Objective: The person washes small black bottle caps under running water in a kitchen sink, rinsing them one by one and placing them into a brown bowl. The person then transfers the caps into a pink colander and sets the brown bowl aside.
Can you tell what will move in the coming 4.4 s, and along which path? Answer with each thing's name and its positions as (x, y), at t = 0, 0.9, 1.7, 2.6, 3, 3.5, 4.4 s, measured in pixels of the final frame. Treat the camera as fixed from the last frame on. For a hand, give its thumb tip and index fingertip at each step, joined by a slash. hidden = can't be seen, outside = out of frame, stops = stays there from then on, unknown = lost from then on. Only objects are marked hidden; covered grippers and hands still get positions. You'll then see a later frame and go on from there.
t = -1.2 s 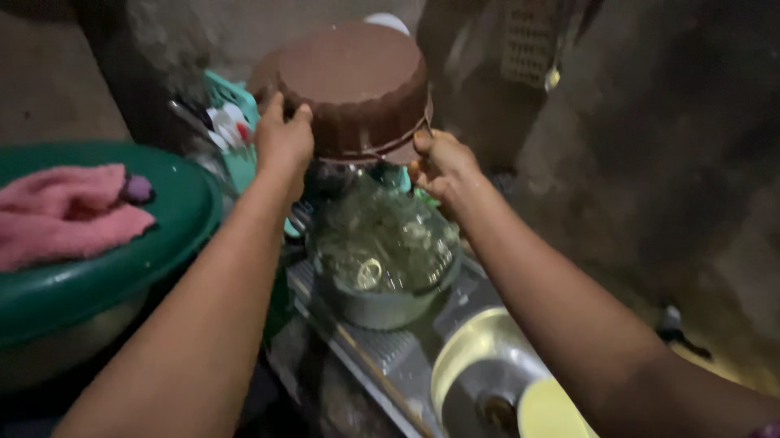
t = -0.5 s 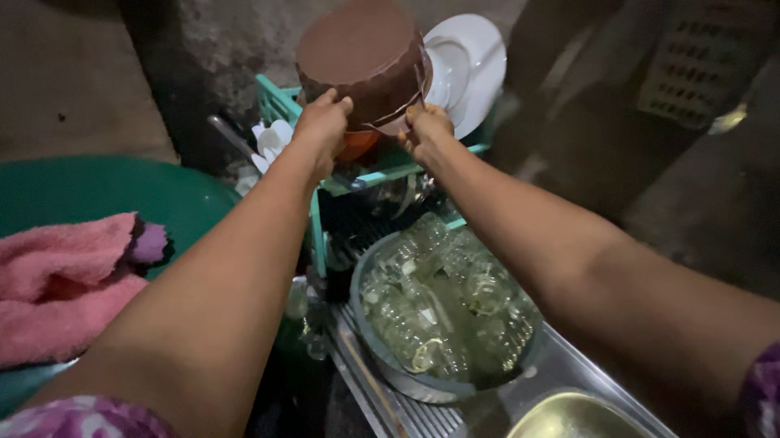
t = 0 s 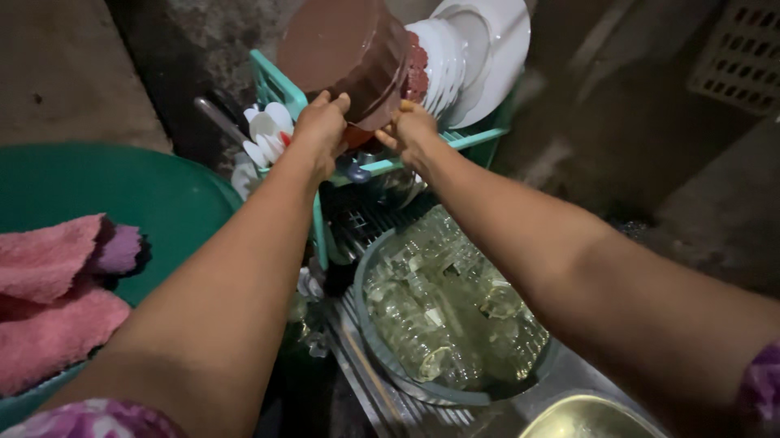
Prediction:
brown plastic bowl: (345, 58) (329, 91) hidden hidden hidden hidden hidden
clear plastic bottle with dark label: hidden hidden (436, 326) outside outside outside outside
left hand: (346, 96)/(332, 91) (404, 210)/(390, 191) (457, 317)/(413, 285) outside outside outside outside
right hand: (391, 109)/(392, 99) (454, 200)/(445, 197) outside outside outside outside outside

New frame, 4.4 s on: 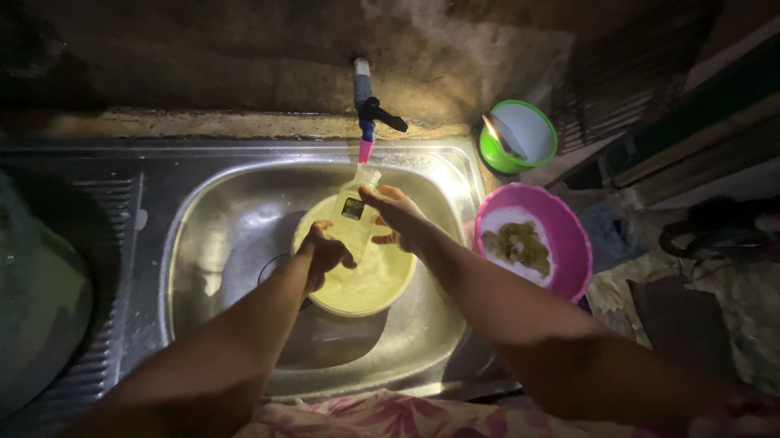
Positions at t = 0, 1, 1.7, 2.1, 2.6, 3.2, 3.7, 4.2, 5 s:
clear plastic bottle with dark label: (351, 221) (312, 200) (346, 207) (352, 239) (350, 242) (356, 245) (343, 189) (350, 229) (337, 237)
left hand: (352, 265)/(331, 227) (339, 193)/(338, 208) (361, 185)/(364, 194) (363, 250)/(335, 226) (361, 252)/(336, 221) (352, 245)/(336, 223) (353, 206)/(328, 186) (366, 244)/(342, 214) (347, 251)/(332, 211)
right hand: (361, 192)/(378, 190) (353, 207)/(365, 203) (381, 240)/(389, 234) (371, 240)/(374, 234) (364, 240)/(370, 226) (356, 236)/(377, 225) (352, 182)/(360, 176) (354, 228)/(366, 213) (341, 173)/(357, 165)

